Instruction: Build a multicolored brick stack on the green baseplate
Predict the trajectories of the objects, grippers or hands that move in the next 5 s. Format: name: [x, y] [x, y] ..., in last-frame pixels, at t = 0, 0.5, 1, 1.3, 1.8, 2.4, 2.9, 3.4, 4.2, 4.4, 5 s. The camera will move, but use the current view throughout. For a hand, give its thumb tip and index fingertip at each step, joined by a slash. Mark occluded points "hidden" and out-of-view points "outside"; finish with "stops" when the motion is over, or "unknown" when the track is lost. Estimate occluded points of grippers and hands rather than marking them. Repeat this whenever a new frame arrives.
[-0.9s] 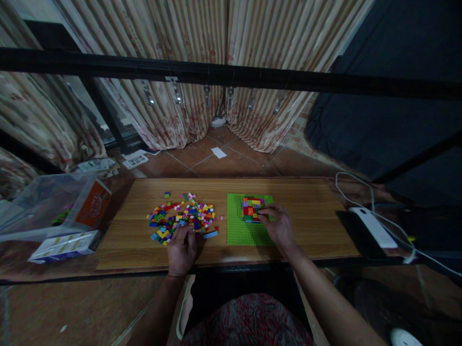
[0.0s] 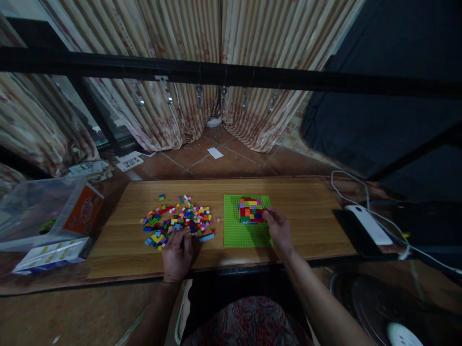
small yellow brick: hidden hidden hidden hidden hidden hidden hidden hidden [194, 236] [194, 235] [240, 227]
left hand: [188, 235]/[191, 234] [189, 236]/[191, 233] [188, 236]/[191, 234] [186, 235]/[190, 232] [177, 238]/[183, 231] [178, 238]/[183, 232] [180, 237]/[184, 232] [181, 238]/[184, 232] [192, 241]/[196, 236] stops

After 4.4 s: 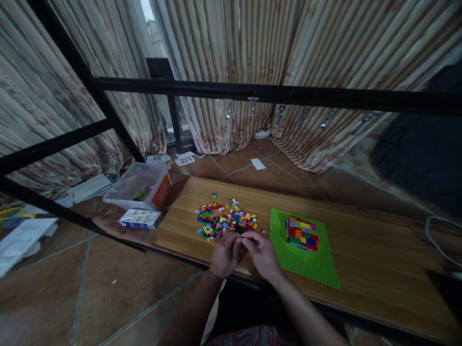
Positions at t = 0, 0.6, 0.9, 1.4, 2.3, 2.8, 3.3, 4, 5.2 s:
small yellow brick: [240, 236] [289, 244] [313, 238] [309, 239] [311, 240] [302, 239] stops
right hand: [242, 239]/[239, 240] [293, 247]/[287, 245] [319, 243]/[311, 241] [314, 241]/[307, 242] [311, 240]/[318, 238] [337, 259]/[334, 257] [265, 249]/[259, 245] [252, 233]/[245, 230] [244, 242]/[238, 239]

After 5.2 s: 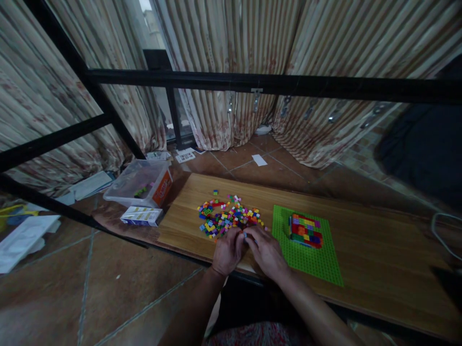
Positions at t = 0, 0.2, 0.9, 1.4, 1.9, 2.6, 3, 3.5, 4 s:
small light blue brick: [245, 235] [244, 233] [253, 229] [324, 247] [311, 237] [312, 235] [317, 234] [313, 234] [309, 233]
right hand: [248, 239]/[241, 236] [244, 237]/[242, 232] [255, 238]/[252, 232] [324, 250]/[322, 248] [313, 238]/[312, 237] [316, 237]/[314, 237] [323, 236]/[323, 234] [316, 233]/[320, 234] [324, 239]/[325, 238]

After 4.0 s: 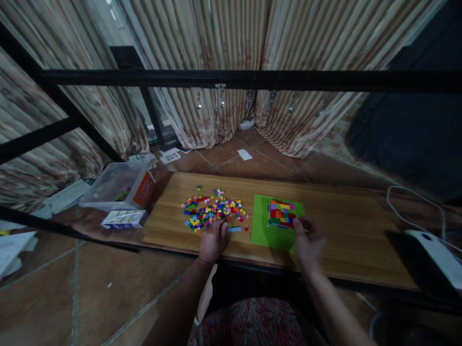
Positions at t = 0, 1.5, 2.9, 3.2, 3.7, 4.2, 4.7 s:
small green brick: hidden [198, 212] [265, 245] [263, 247] [272, 242] [289, 234] [263, 236]
small green brick: hidden hidden hidden hidden hidden [227, 220] [245, 234]
left hand: [225, 224]/[225, 226] [228, 233]/[230, 233] [182, 221]/[190, 213] [189, 219]/[196, 215] [192, 214]/[194, 213] [228, 221]/[226, 216] [246, 240]/[247, 229]
right hand: [295, 219]/[297, 218] [205, 214]/[197, 217] [268, 247]/[266, 242] [266, 249]/[264, 244] [273, 244]/[273, 240] [289, 237]/[291, 237] [265, 239]/[265, 237]

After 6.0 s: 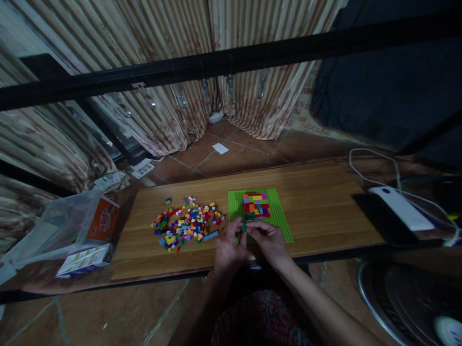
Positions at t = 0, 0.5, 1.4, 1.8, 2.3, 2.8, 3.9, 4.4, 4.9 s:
small green brick: [245, 228] [241, 229] [243, 202] [249, 200] [246, 200] [245, 201] [248, 204] hidden hidden
small green brick: [240, 231] [231, 237] hidden hidden hidden hidden hidden [246, 204] [246, 205]
left hand: [243, 233]/[242, 219] [232, 241]/[232, 229] [219, 245]/[219, 236] [219, 245]/[219, 236] [219, 245]/[218, 236] [220, 245]/[218, 236] [224, 236]/[227, 231] [247, 207]/[253, 207] [246, 208]/[248, 204]
right hand: [246, 228]/[245, 228] [244, 232]/[241, 228] [249, 203]/[245, 205] [253, 199]/[251, 197] [247, 199]/[252, 194] [248, 199]/[251, 194] [294, 216]/[293, 213] stops

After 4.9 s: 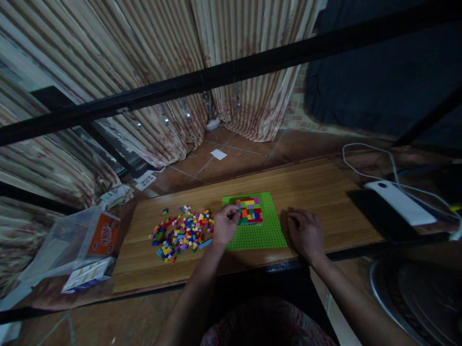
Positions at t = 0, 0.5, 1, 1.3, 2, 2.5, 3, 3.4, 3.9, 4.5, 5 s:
small pale blue brick: hidden hidden hidden hidden hidden hidden hidden [158, 241] [192, 233] [240, 223] [248, 214]
left hand: [238, 214]/[241, 210] [239, 209]/[239, 209] [239, 208]/[238, 209] [227, 221]/[229, 222] [162, 269]/[164, 265] [165, 251]/[167, 243] [179, 242]/[184, 237] [161, 243]/[165, 239] unknown

